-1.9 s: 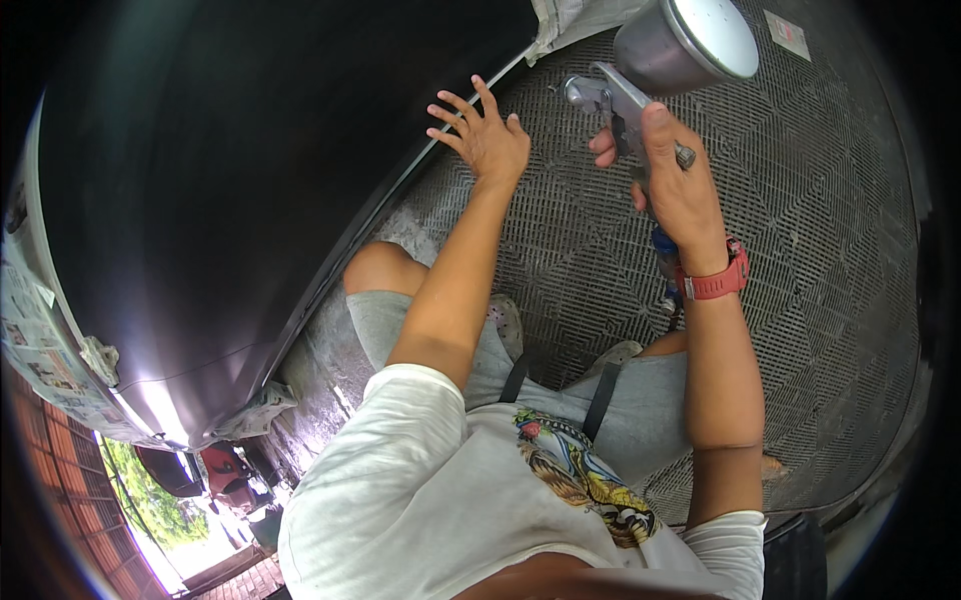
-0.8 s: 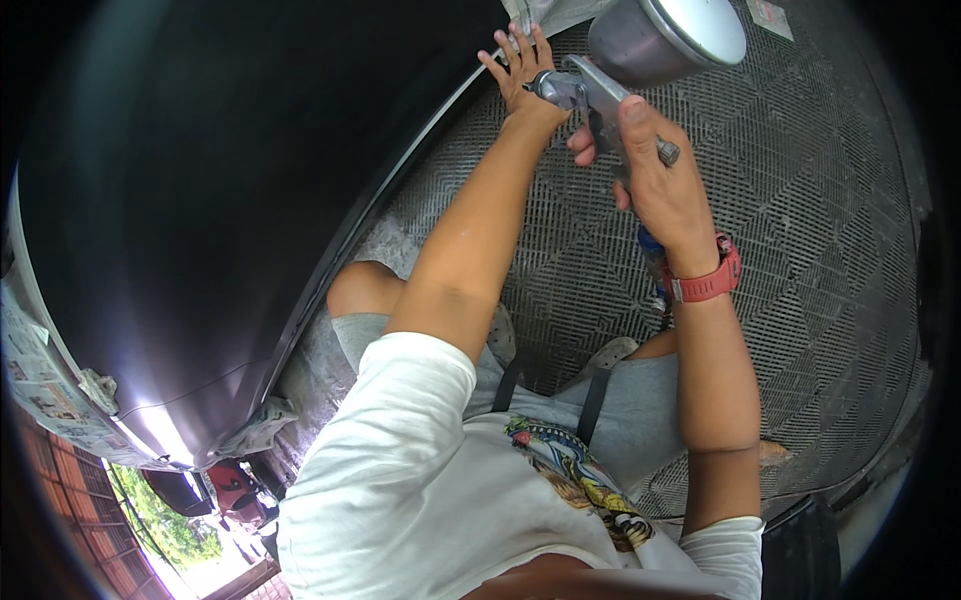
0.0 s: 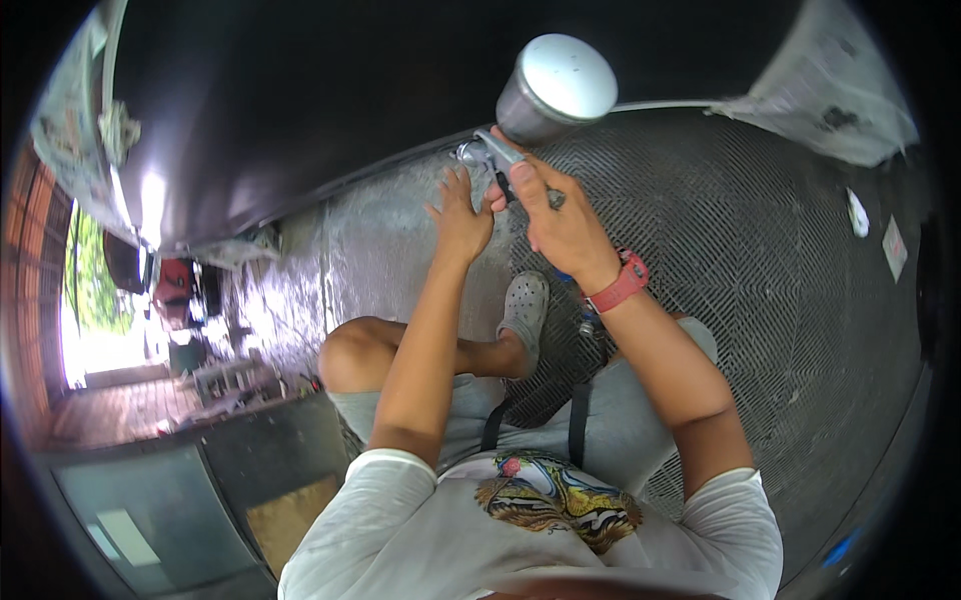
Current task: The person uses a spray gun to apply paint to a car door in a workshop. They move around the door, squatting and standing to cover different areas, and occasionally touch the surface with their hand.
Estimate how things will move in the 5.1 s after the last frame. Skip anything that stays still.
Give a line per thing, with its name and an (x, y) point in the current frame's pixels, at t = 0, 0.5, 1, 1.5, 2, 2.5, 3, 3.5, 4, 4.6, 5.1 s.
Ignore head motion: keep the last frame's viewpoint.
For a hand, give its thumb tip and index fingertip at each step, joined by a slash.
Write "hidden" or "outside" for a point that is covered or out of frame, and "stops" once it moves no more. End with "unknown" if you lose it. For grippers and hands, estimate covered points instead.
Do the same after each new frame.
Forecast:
silver spray gun with paint cup: (510, 153) (456, 228) (460, 251) (390, 244) (339, 247) (431, 213) (658, 210) (739, 176) (405, 199) (275, 233) (595, 276)
left hand: (493, 199)/(458, 167) (514, 309)/(532, 310) (495, 328)/(498, 329) (438, 312)/(441, 313) (386, 313)/(389, 297) (377, 313)/(373, 298) (383, 308)/(382, 293) (382, 308)/(380, 295) (391, 301)/(390, 289) (397, 295)/(397, 284) (400, 294)/(400, 281)
right hand: (510, 170)/(497, 144) (453, 238)/(450, 216) (420, 256)/(436, 241) (351, 251)/(373, 259) (329, 250)/(348, 251) (421, 221)/(439, 220) (661, 211)/(650, 209) (745, 165)/(725, 171) (389, 210)/(415, 188) (261, 240)/(280, 217) (572, 313)/(604, 246)

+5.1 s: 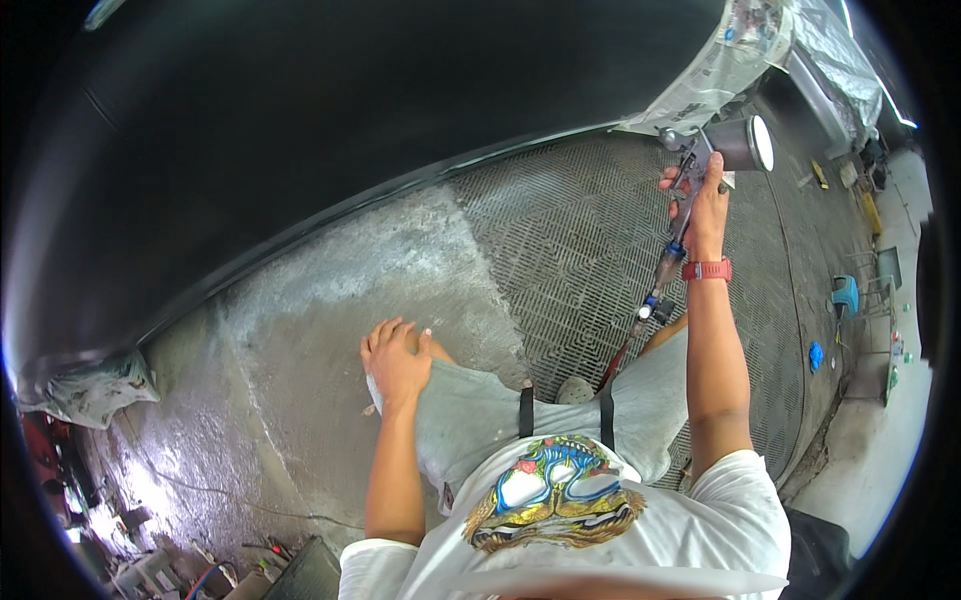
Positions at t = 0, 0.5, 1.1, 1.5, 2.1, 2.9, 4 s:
silver spray gun with paint cup: (701, 151) (621, 114) (309, 154) (696, 95) (705, 67) outside outside
right hand: (716, 151)/(682, 154) (651, 109)/(595, 113) (313, 140)/(288, 153) (726, 97)/(670, 87) (741, 60)/(670, 65) outside outside

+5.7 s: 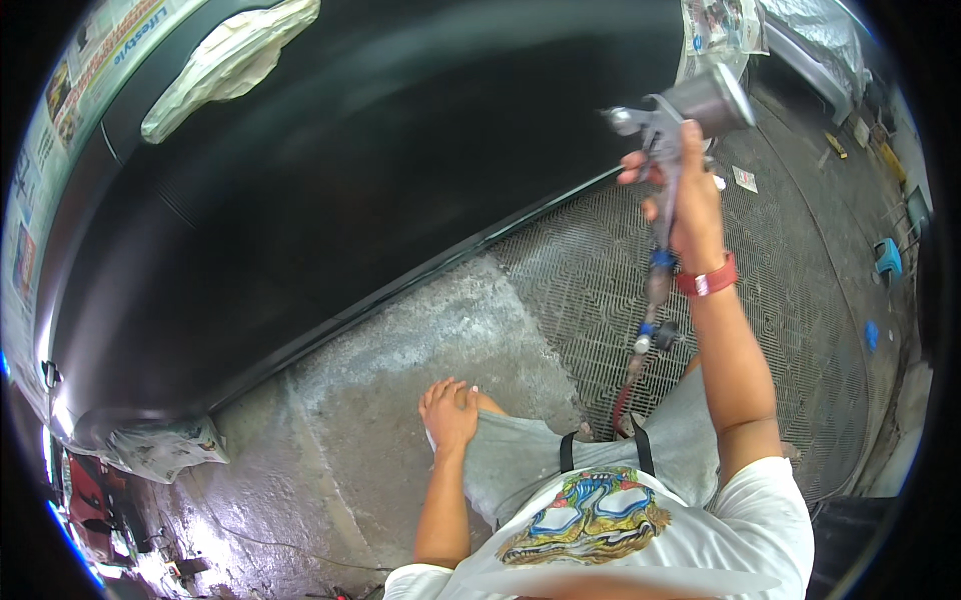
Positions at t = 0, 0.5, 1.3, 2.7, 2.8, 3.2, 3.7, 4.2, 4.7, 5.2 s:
silver spray gun with paint cup: (667, 130) (614, 137) (553, 265) (615, 178) (639, 160) (715, 131) (647, 127) (705, 151) (642, 195) (655, 188)
right hand: (696, 122)/(647, 134) (643, 128)/(589, 134) (560, 267)/(535, 256) (637, 170)/(599, 169) (659, 155)/(622, 155) (725, 124)/(697, 131) (673, 109)/(616, 115) (715, 143)/(687, 147) (651, 189)/(628, 202) (664, 183)/(641, 195)

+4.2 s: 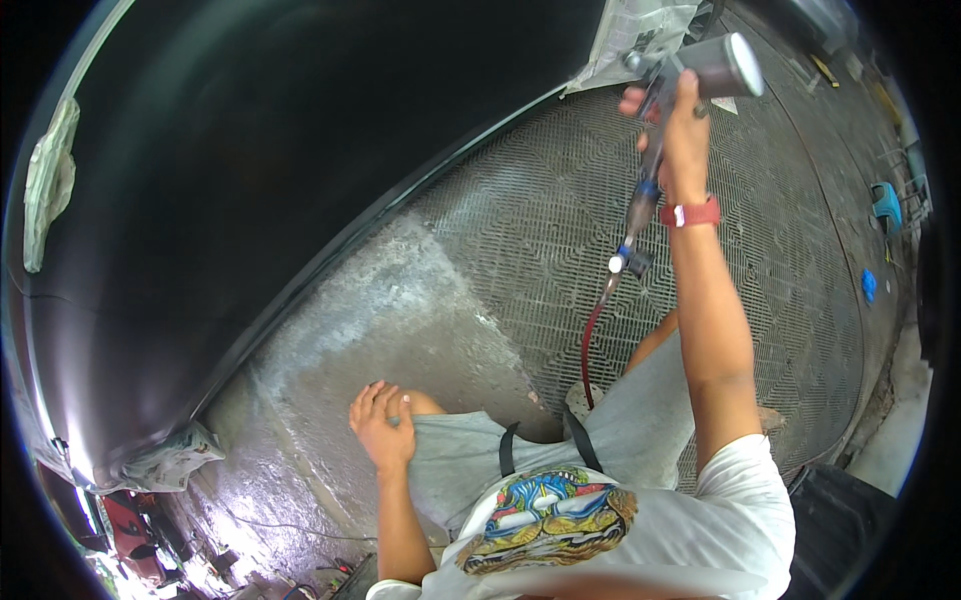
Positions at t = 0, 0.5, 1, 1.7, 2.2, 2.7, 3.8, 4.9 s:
silver spray gun with paint cup: (670, 81) (581, 139) (600, 128) (322, 336) (501, 191) (625, 147) (368, 288) (399, 276)
right hand: (687, 72)/(642, 75) (594, 131)/(564, 147) (611, 122)/(581, 137) (321, 348)/(321, 330) (505, 192)/(491, 203) (620, 138)/(600, 145) (361, 299)/(368, 292) (376, 269)/(394, 271)

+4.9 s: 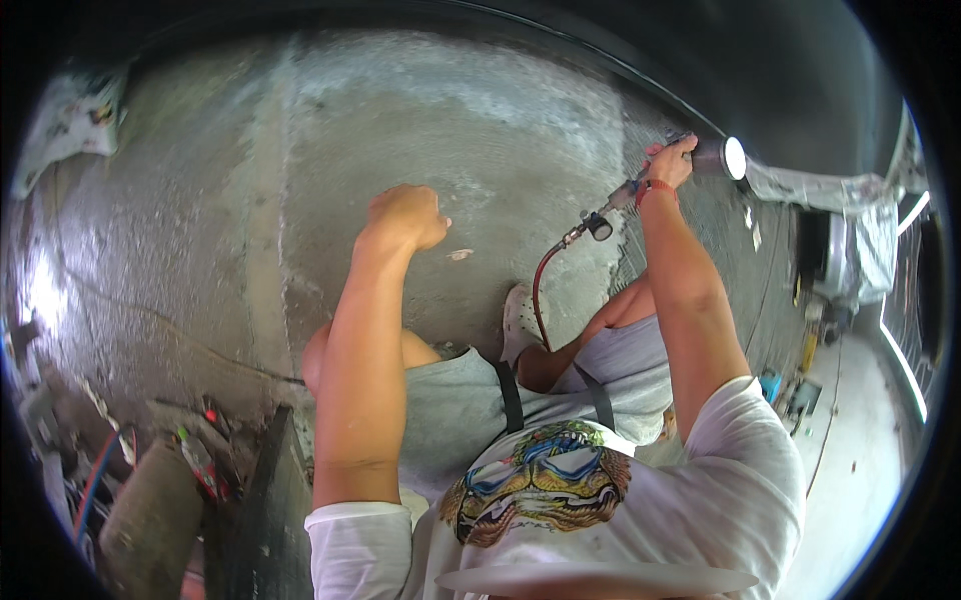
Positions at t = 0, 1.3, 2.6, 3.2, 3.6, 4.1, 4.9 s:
silver spray gun with paint cup: (685, 150) (340, 17) (761, 156) (782, 179) (809, 122) outside (387, 86)
left hand: (446, 220)/(429, 222) (433, 258)/(424, 249) (531, 567)/(513, 538) outside/(141, 507) unknown
right hand: (692, 133)/(664, 136) (334, 21)/(324, 41) (772, 205)/(749, 146) (793, 203)/(764, 183) (840, 101)/(768, 133) unknown

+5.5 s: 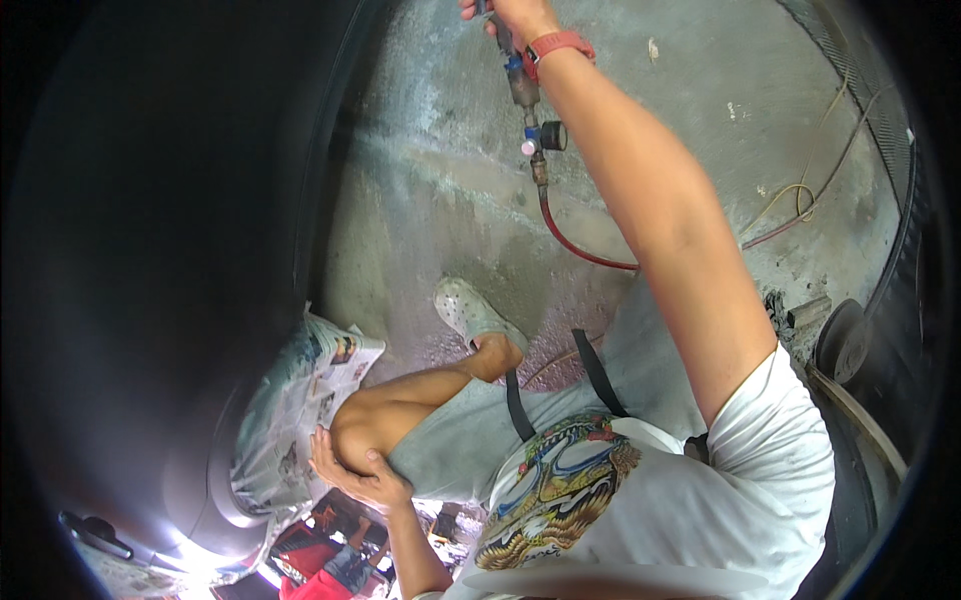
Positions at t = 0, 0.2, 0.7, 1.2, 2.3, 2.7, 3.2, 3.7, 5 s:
silver spray gun with paint cup: (495, 18) (439, 77) (365, 256) (404, 142) (392, 165) (490, 50) (419, 66) (338, 323) outside
left hand: (372, 447)/(321, 431) (378, 461)/(330, 450) (373, 477)/(335, 467) (375, 482)/(325, 466) (380, 490)/(335, 477) (388, 491)/(340, 482) (386, 478)/(345, 475) (402, 469)/(364, 466) (402, 478)/(368, 474)
right hand: outside (440, 52)/(424, 84) (367, 249)/(365, 269) (408, 141)/(389, 153) (396, 173)/(384, 172) outside (409, 35)/(412, 55) (332, 339)/(335, 319) outside

